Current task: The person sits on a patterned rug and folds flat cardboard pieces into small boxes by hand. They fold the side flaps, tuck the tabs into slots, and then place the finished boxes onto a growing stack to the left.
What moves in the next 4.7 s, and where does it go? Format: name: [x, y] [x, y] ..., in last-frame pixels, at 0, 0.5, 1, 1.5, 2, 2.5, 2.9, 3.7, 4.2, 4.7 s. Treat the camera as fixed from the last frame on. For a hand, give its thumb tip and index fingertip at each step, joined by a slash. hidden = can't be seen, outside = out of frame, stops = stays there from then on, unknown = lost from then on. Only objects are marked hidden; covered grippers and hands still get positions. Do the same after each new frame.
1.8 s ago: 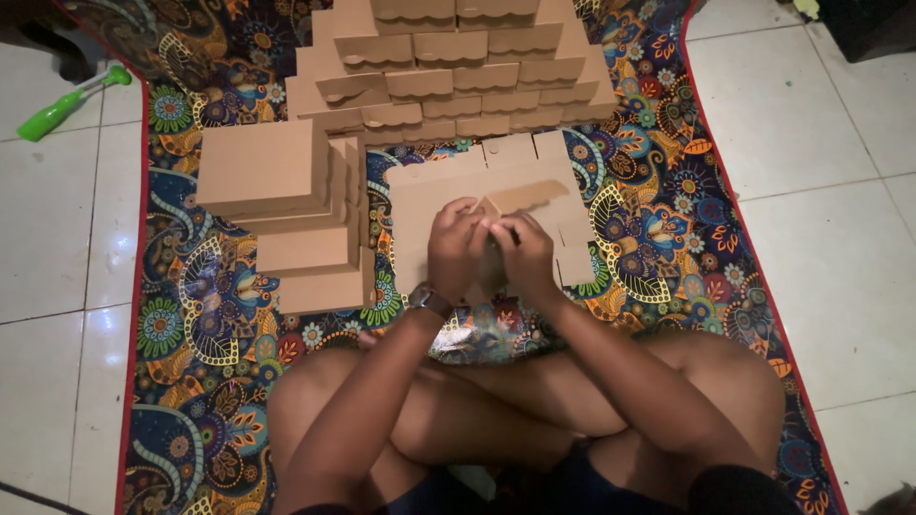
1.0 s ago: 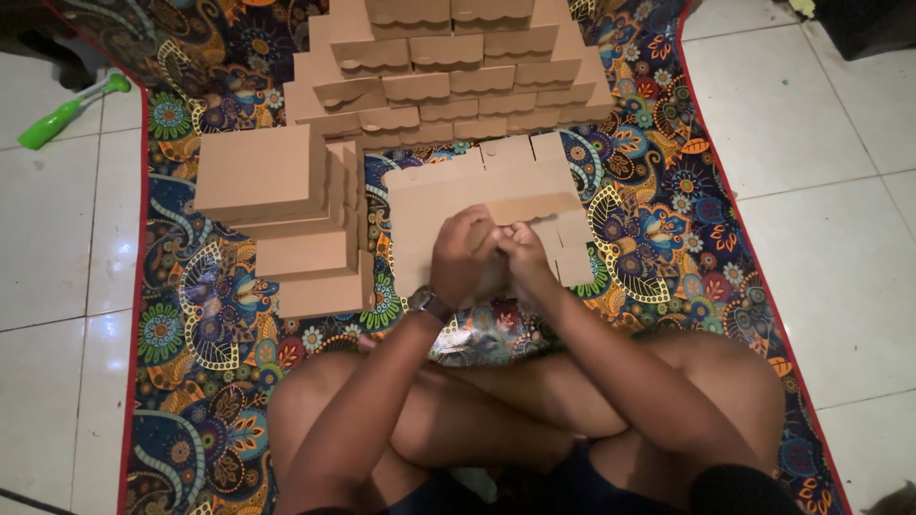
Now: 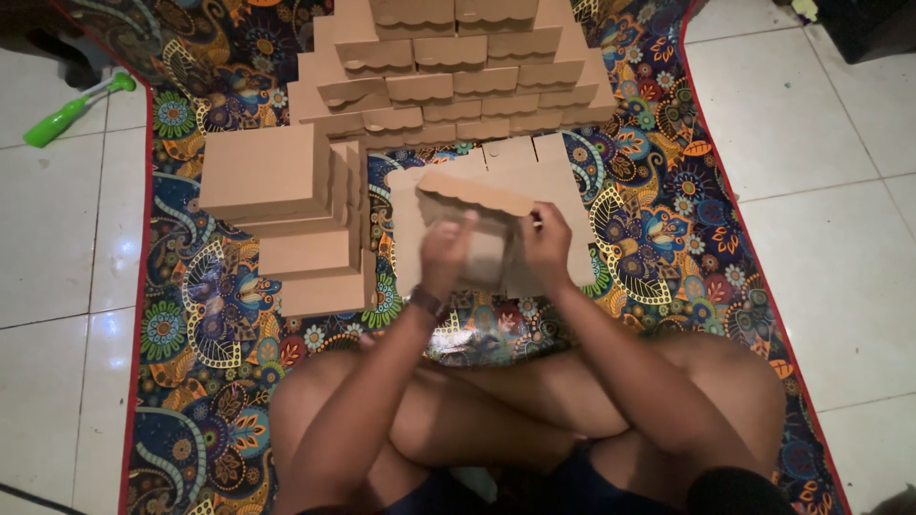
folded cardboard box: [484, 233] [462, 223] [456, 228] [451, 224] [452, 225] [451, 227] [453, 225] [484, 243] [482, 233] [487, 239]
left hand: [467, 227]/[467, 218] [487, 229]/[473, 220] [475, 227]/[465, 213] [482, 230]/[486, 224] [483, 235]/[486, 222] [487, 237]/[489, 229] [483, 235]/[487, 219] [442, 214]/[404, 185] [436, 234]/[436, 204] [445, 243]/[464, 234]
right hand: [523, 212]/[521, 208] [509, 220]/[507, 217] [498, 221]/[497, 223] [489, 227]/[492, 228] [493, 227]/[496, 226] [493, 228]/[494, 228] [489, 227]/[494, 221] [528, 210]/[543, 173] [539, 223]/[520, 193] [527, 257]/[521, 241]

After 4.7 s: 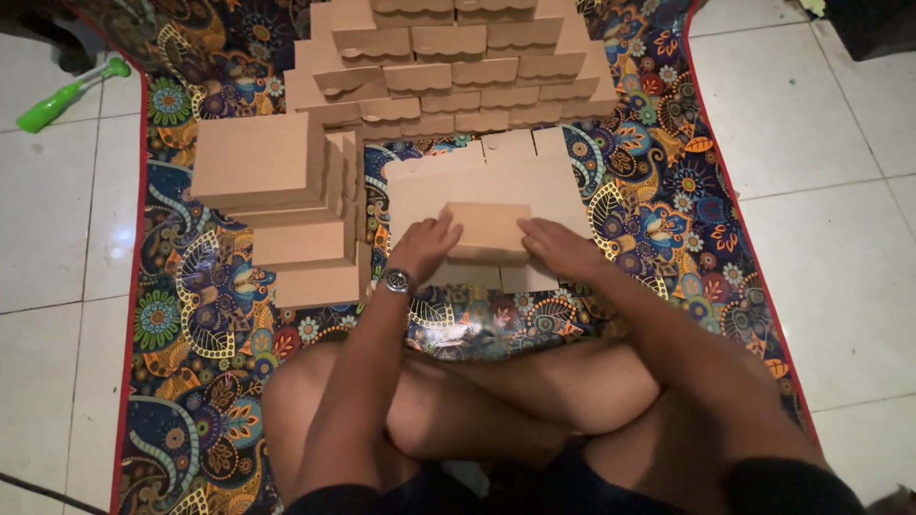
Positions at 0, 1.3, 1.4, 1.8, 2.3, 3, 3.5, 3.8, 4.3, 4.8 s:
folded cardboard box: [487, 232] [487, 231] [485, 230] [456, 151] [209, 111] [209, 125] [216, 134] stops
flat cardboard box blank: [487, 196] [487, 196] [487, 196] [487, 196] [487, 196] [487, 196] [487, 196] [487, 196] [480, 232] [471, 251]
left hand: [443, 234]/[463, 226] [461, 253]/[478, 223] [461, 257]/[477, 223] [422, 202]/[409, 168] [170, 162]/[119, 116] [168, 180]/[123, 139] [362, 187]/[329, 148] [481, 288]/[473, 273] [501, 292]/[480, 270] [469, 228]/[451, 232]
right hand: [526, 251]/[520, 234] [531, 258]/[513, 245] [532, 261]/[509, 246] [496, 211]/[491, 187] [267, 151]/[240, 126] [266, 167]/[239, 148] [487, 195]/[474, 172] [522, 261]/[513, 241] [520, 245]/[524, 234] [501, 246]/[499, 244]

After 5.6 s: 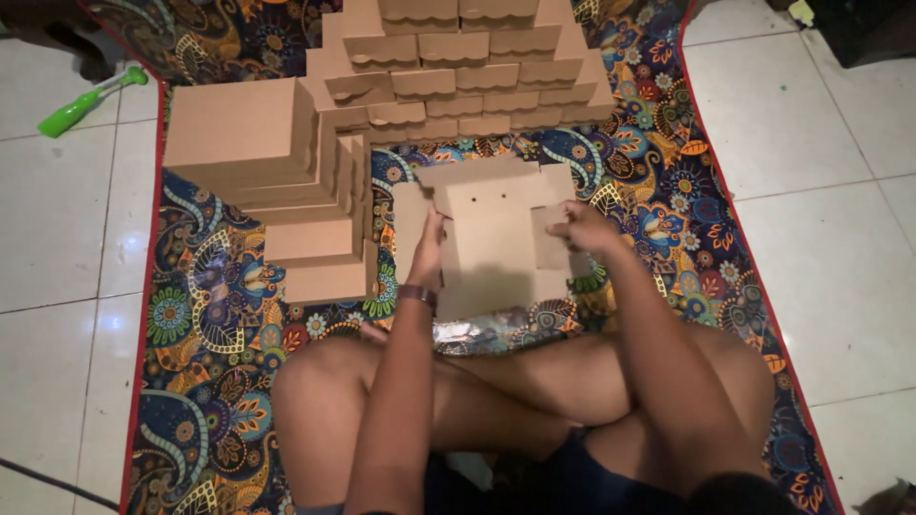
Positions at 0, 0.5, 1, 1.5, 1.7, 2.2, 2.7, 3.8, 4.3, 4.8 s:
flat cardboard box blank: [490, 240] [487, 224] [483, 219] [485, 221] [487, 225] stops
left hand: [434, 204]/[449, 212] [469, 261]/[473, 254] [497, 273]/[499, 252] [501, 274]/[500, 249] [503, 275]/[502, 251] [460, 246]/[462, 237] [470, 294]/[467, 289] [455, 275]/[468, 267] [459, 295]/[470, 268] [512, 313]/[498, 256]
right hand: [546, 230]/[553, 219] [524, 251]/[517, 244] [512, 245]/[515, 245] [533, 275]/[540, 274] [531, 282]/[537, 280] [507, 280]/[491, 267] [502, 291]/[495, 271] [487, 294]/[492, 267] [487, 295]/[494, 269] [549, 284]/[561, 283]

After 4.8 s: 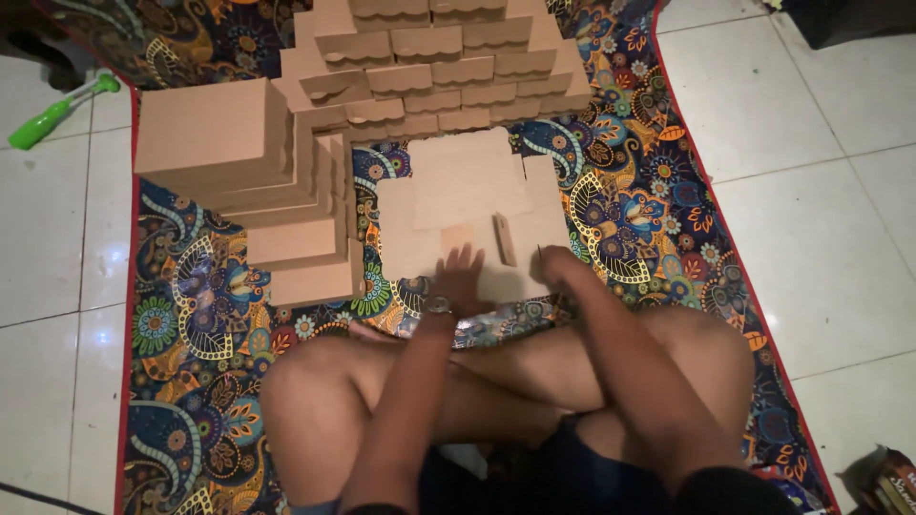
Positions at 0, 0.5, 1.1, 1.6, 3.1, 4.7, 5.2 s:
flat cardboard box blank: [471, 223] [470, 220] [471, 222] [478, 232] [481, 240] [485, 247] [486, 255]
left hand: [496, 306]/[480, 250] [499, 281]/[489, 243] [501, 293]/[492, 255] [503, 301]/[494, 274] [484, 235]/[457, 246] [428, 194]/[425, 190] [452, 201]/[444, 176]
right hand: [532, 275]/[543, 274] [510, 281]/[508, 279] [512, 276]/[514, 269] [509, 290]/[515, 268] [486, 254]/[506, 240] [510, 185]/[516, 178] [511, 201]/[502, 179]

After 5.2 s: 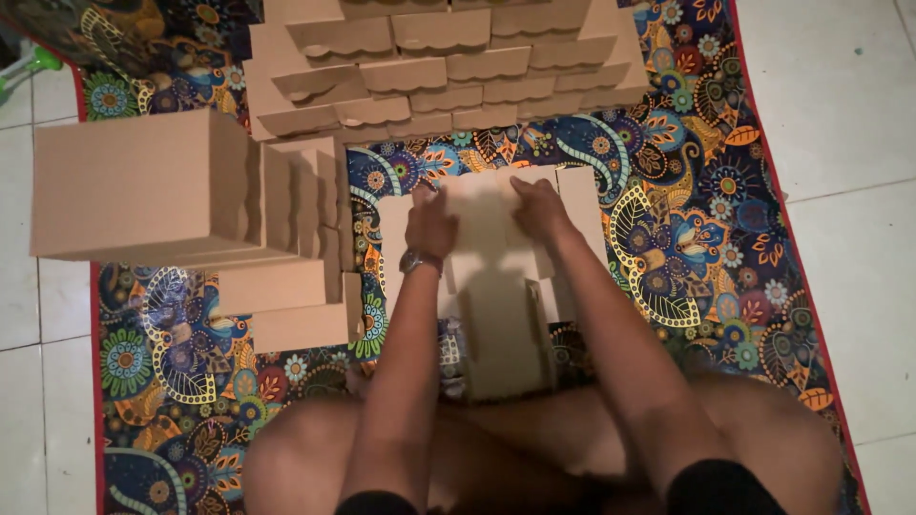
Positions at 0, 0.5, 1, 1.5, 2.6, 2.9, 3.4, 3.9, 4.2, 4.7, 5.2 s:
flat cardboard box blank: [494, 279] [489, 276] [497, 251] [486, 260] [489, 246] [487, 248] [485, 245] [481, 276] [482, 266] [481, 263] [483, 274]
left hand: [456, 218]/[446, 188] [438, 216]/[433, 188] [478, 299]/[473, 283] [465, 322]/[472, 303] [476, 322]/[474, 287] [475, 329]/[476, 284] [477, 322]/[459, 285] [458, 294]/[460, 264] [468, 309]/[465, 281] [475, 325]/[465, 281] [471, 318]/[471, 267]
right hand: [525, 216]/[515, 188] [537, 213]/[532, 183] [504, 288]/[509, 289] [523, 330]/[521, 328] [514, 296]/[516, 282] [522, 309]/[510, 282] [529, 324]/[515, 290] [520, 286]/[513, 276] [507, 322]/[499, 265] [505, 321]/[495, 269] [506, 308]/[490, 267]

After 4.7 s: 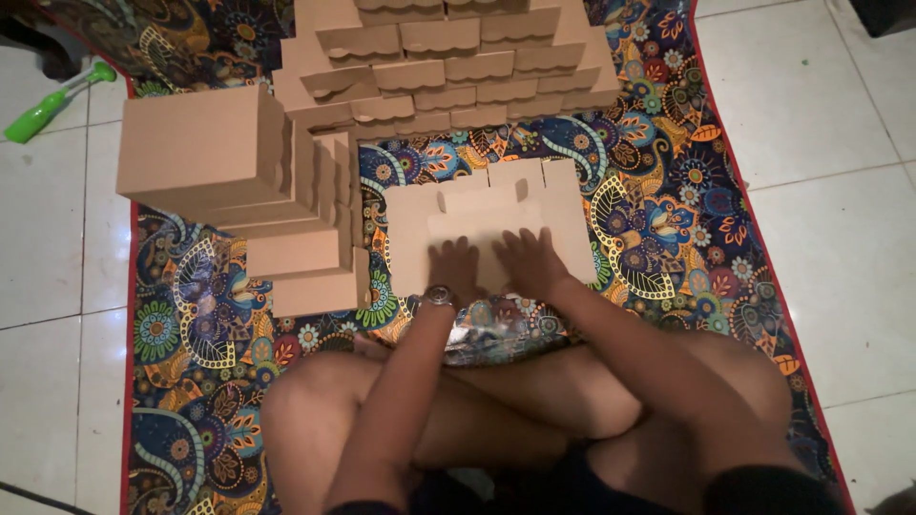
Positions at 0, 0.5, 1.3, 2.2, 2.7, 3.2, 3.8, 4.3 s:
flat cardboard box blank: [485, 237] [487, 245] [497, 262] [500, 279] [497, 286] [502, 272] [505, 280] [498, 253]
left hand: [480, 295]/[471, 256] [477, 286]/[476, 238] [455, 236]/[424, 221] [449, 242]/[455, 222] [468, 240]/[465, 242] [471, 258]/[474, 254] [477, 273]/[484, 264] [452, 223]/[431, 192]
right hand: [507, 290]/[498, 242] [508, 279]/[494, 238] [533, 231]/[542, 220] [560, 216]/[536, 210] [509, 240]/[512, 236] [526, 260]/[520, 241] [534, 259]/[521, 242] [543, 270]/[542, 243]

